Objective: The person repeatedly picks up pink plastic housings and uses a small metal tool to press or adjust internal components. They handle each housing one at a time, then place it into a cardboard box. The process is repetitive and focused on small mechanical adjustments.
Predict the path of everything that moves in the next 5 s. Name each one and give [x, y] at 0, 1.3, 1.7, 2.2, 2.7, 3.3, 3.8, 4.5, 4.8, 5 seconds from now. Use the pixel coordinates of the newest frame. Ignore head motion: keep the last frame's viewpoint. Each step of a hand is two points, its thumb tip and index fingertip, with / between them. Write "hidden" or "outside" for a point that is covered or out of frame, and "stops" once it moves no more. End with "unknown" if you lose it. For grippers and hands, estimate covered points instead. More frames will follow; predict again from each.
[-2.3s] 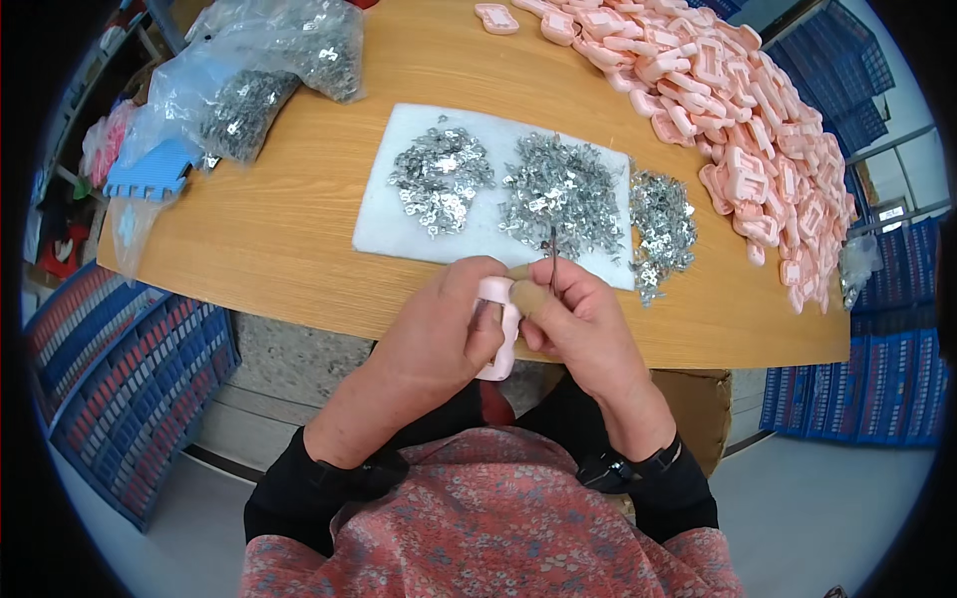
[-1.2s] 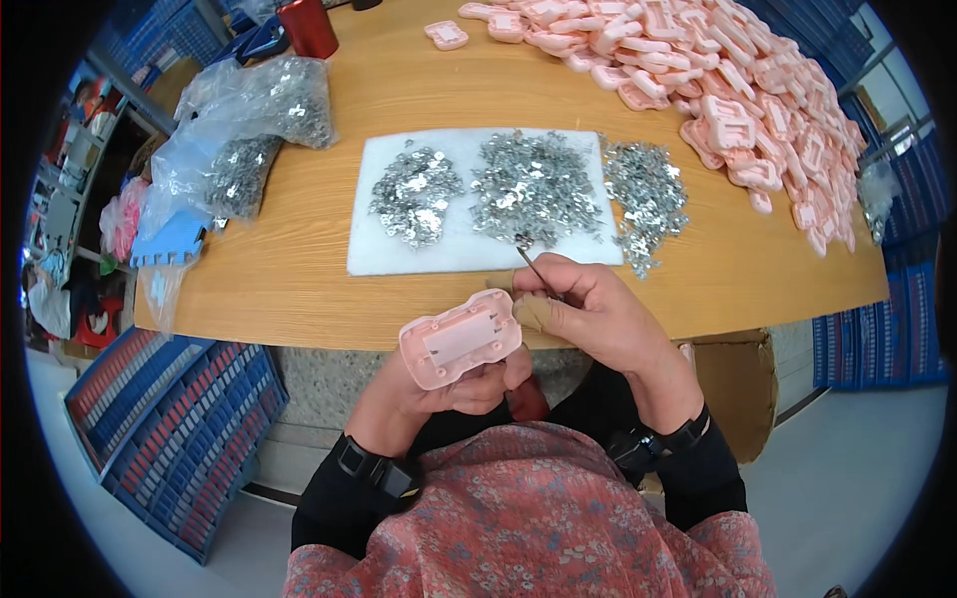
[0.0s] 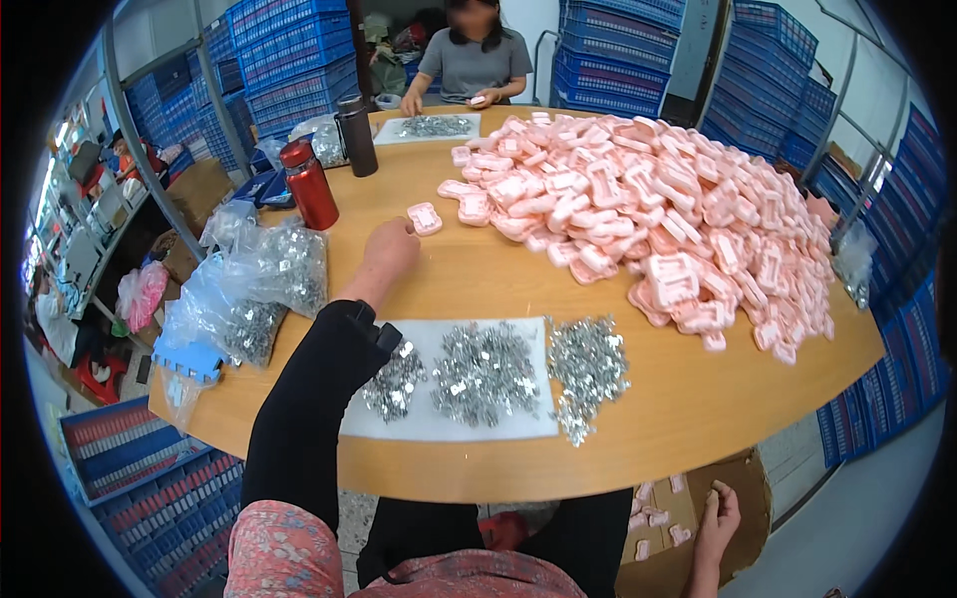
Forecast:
pink plastic housing: [425, 218] [426, 216] [419, 205] [416, 204] [412, 200] [425, 175] [417, 178] stops
pink plastic housing: hidden hidden hidden hidden hidden hidden hidden [523, 389] [536, 496] [527, 489]
left hand: [412, 238]/[411, 232] [420, 232]/[420, 231] [413, 227]/[410, 230] [410, 226]/[406, 228] [407, 218]/[404, 222] [426, 175]/[424, 169] [482, 212]/[453, 182] [512, 424]/[499, 322] [534, 519]/[529, 440] [533, 510]/[530, 448]
right hand: [713, 495]/[714, 485] [673, 444]/[672, 436] [675, 443]/[674, 435] [675, 443]/[674, 436] [675, 444]/[675, 436] [672, 448]/[672, 446] [668, 444]/[668, 440] [629, 436]/[627, 416] [557, 484]/[558, 470] [580, 462]/[583, 450]

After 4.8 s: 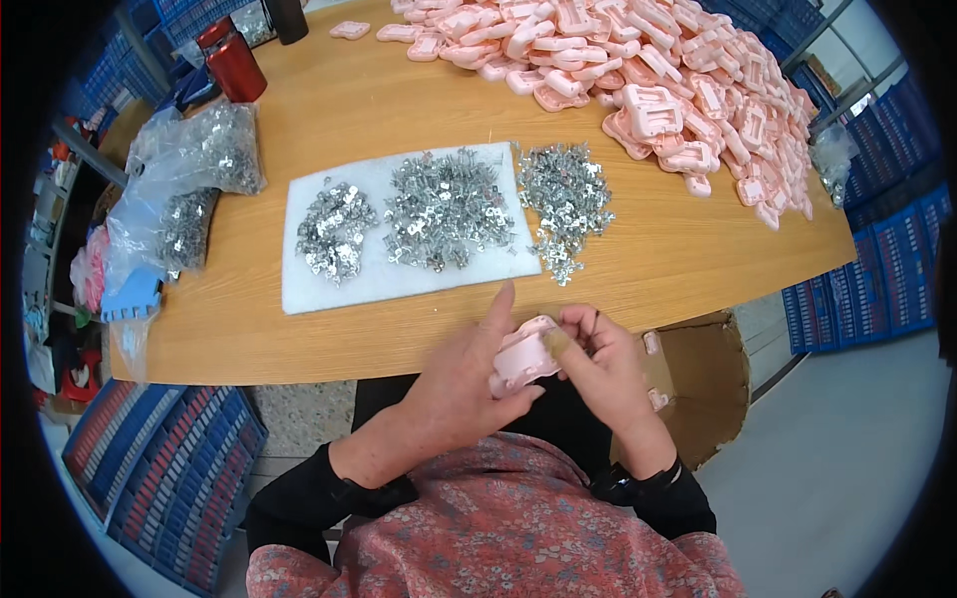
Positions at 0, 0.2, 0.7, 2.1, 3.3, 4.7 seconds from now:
pink plastic housing: [525, 354] [513, 346] [440, 315] [467, 294] [462, 320] [446, 289]
small screwdriver: hidden hidden hidden [551, 271] [512, 288] [508, 321]
small metal battery contact: hidden hidden hidden [504, 283] [489, 300] [483, 359]
left hand: [526, 384]/[509, 282] [524, 372]/[511, 294] [455, 310]/[474, 275] [494, 279]/[489, 249] [433, 265]/[495, 286] [396, 244]/[465, 234]
right hand: [548, 337]/[546, 319] [571, 307]/[572, 294] [555, 259]/[553, 244] [511, 287]/[508, 281] [504, 309]/[508, 285] [491, 345]/[483, 347]

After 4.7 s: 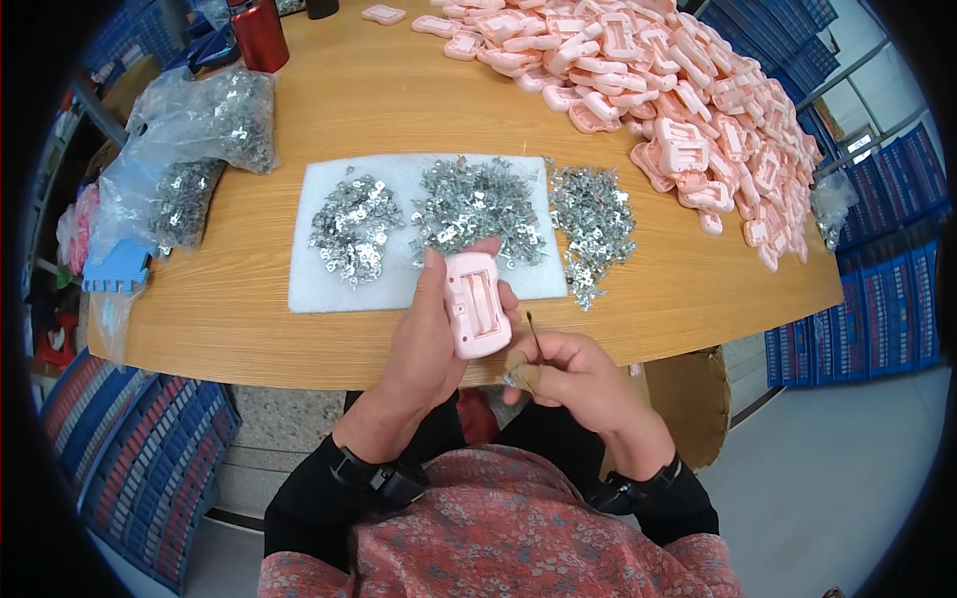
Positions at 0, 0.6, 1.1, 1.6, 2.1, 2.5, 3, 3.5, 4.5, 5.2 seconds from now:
pink plastic housing: [476, 305] [479, 337] [483, 332] [478, 333] [479, 336] [479, 337] [476, 334] [482, 335] [445, 340] [402, 369]
small screwdriver: [537, 344] [523, 306] [540, 290] [524, 292] [553, 271] [525, 286] [530, 296] [536, 306] [527, 302] [451, 284]
small metal battery contact: [508, 380] hidden hidden [488, 304] [491, 310] [490, 310] [488, 306] [494, 308] hidden hidden
left hand: [428, 252]/[499, 249] [466, 276]/[512, 322] [465, 272]/[514, 315] [461, 272]/[511, 315] [463, 272]/[512, 313] [463, 274]/[513, 316] [457, 274]/[517, 294] [460, 274]/[521, 292] [457, 309]/[497, 302] [377, 323]/[421, 310]
right hand: [518, 367]/[508, 368] [517, 324]/[525, 304] [519, 298]/[520, 282] [503, 302]/[503, 288] [509, 292]/[511, 280] [502, 297]/[501, 291] [514, 333]/[497, 301] [523, 317]/[522, 274] [516, 317]/[511, 297] [470, 282]/[462, 269]

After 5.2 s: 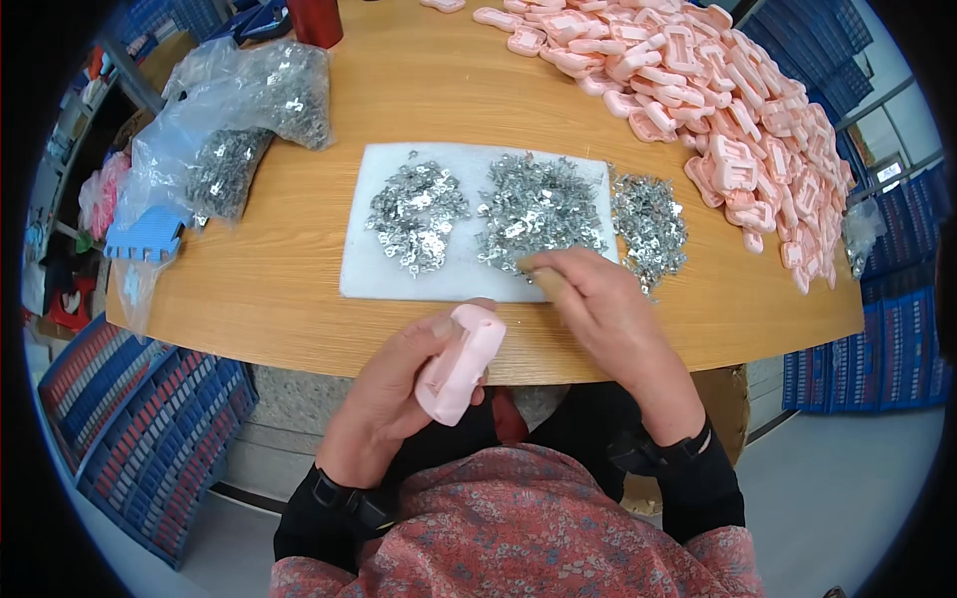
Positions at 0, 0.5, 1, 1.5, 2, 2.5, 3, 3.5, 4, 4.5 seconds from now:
pink plastic housing: [459, 363] [395, 360] [410, 299] [422, 300] [461, 340] [480, 348] [483, 346] [487, 348] [517, 362] [462, 358]
small screwdriver: [517, 281] [468, 266] [508, 270] [515, 277] [537, 295] [516, 320] [526, 338] [573, 320] [581, 292] [563, 318]
small metal battery contact: hidden hidden [467, 288] [470, 293] [490, 306] [483, 320] hidden hidden hidden hidden
left hand: [439, 314]/[481, 304] [369, 335]/[404, 303] [443, 287]/[435, 249] [460, 297]/[445, 255] [429, 280]/[492, 295] [456, 286]/[510, 302] [454, 287]/[510, 296] [459, 290]/[512, 299] [509, 343]/[524, 304] [468, 317]/[516, 320]
right hand: [540, 280]/[530, 267] [470, 277]/[468, 263] [483, 289]/[486, 275] [497, 297]/[494, 281] [510, 322]/[509, 294] [516, 331]/[512, 311] [533, 343]/[516, 317] [536, 325]/[533, 294] [539, 316]/[527, 308] [522, 335]/[521, 299]

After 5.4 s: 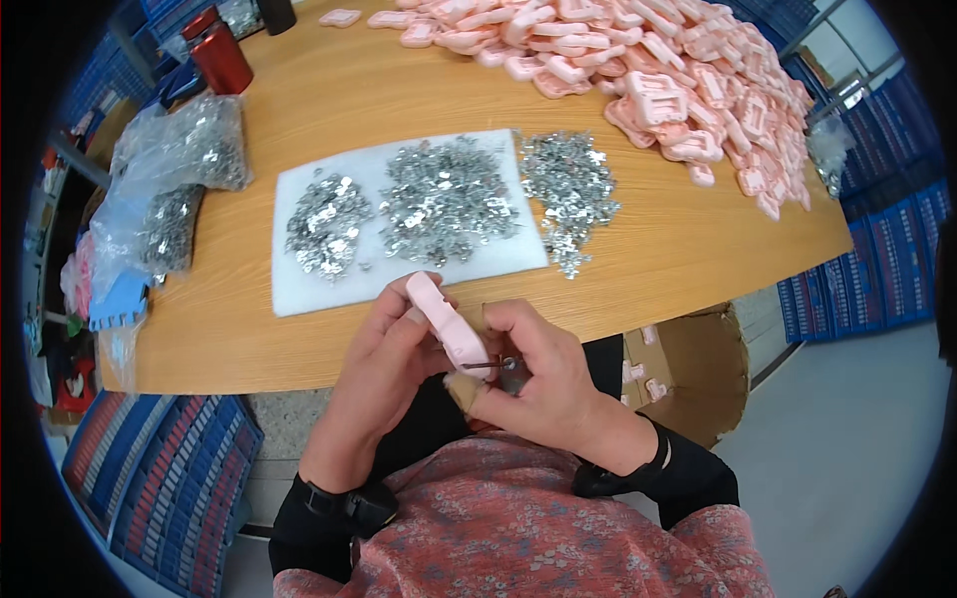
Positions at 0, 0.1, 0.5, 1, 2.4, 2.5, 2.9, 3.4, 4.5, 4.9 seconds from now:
pink plastic housing: [450, 326] [467, 326] [482, 381] [461, 339] [472, 337] [471, 337] [475, 338] [475, 335] [479, 344] [489, 349]
small screwdriver: [496, 365] [540, 352] [559, 368] [626, 262] [509, 300] [508, 299] [519, 295] [516, 294] [523, 288] [541, 283]
small metal battery contact: hidden hidden hidden [589, 261] [481, 305] [480, 305] [485, 303] [483, 302] [485, 315] hidden
left hand: [424, 309]/[442, 276] [434, 324]/[431, 276] [507, 397]/[527, 347] [474, 311]/[501, 292] [442, 280]/[495, 286] [442, 280]/[496, 286] [451, 282]/[499, 297] [451, 277]/[503, 302] [448, 282]/[504, 287] [475, 323]/[487, 294]
right hand: [455, 388]/[475, 326] [497, 373]/[504, 325] [528, 377]/[520, 347] [597, 265]/[604, 259] [503, 315]/[498, 294] [504, 314]/[498, 294] [507, 312]/[506, 294] [507, 312]/[505, 292] [503, 307]/[496, 291] [505, 309]/[500, 305]

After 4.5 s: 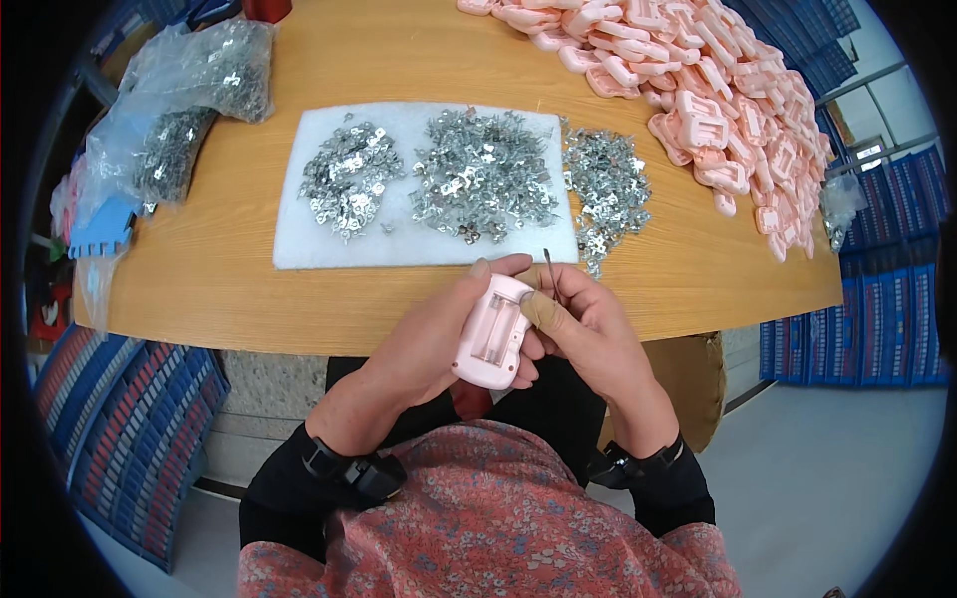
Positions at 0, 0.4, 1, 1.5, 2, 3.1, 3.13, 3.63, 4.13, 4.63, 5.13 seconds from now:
pink plastic housing: [495, 332] [507, 339] [445, 300] [449, 316] [518, 396] [664, 387] [664, 388] [649, 393] hidden hidden hidden
small screwdriver: [553, 281] [573, 279] [493, 338] [588, 363] [602, 362] [704, 393] [703, 394] hidden hidden hidden hidden
left hand: [476, 261]/[528, 275] [498, 309]/[513, 280] [459, 274]/[494, 260] [464, 272]/[522, 262] [552, 360]/[579, 319] [591, 382]/[594, 379] [593, 380]/[594, 377] [621, 378]/[619, 370] [531, 52]/[519, 33] [512, 36]/[509, 11] [492, 28]/[473, 32]
right hand: [531, 297]/[523, 279] [533, 300]/[524, 294] [498, 342]/[486, 291] [548, 359]/[556, 334] [573, 383]/[560, 373] [688, 388]/[676, 391] [690, 390]/[677, 393] [677, 396]/[666, 404] [684, 389]/[679, 388] [702, 365]/[702, 358] [734, 361]/[732, 351]

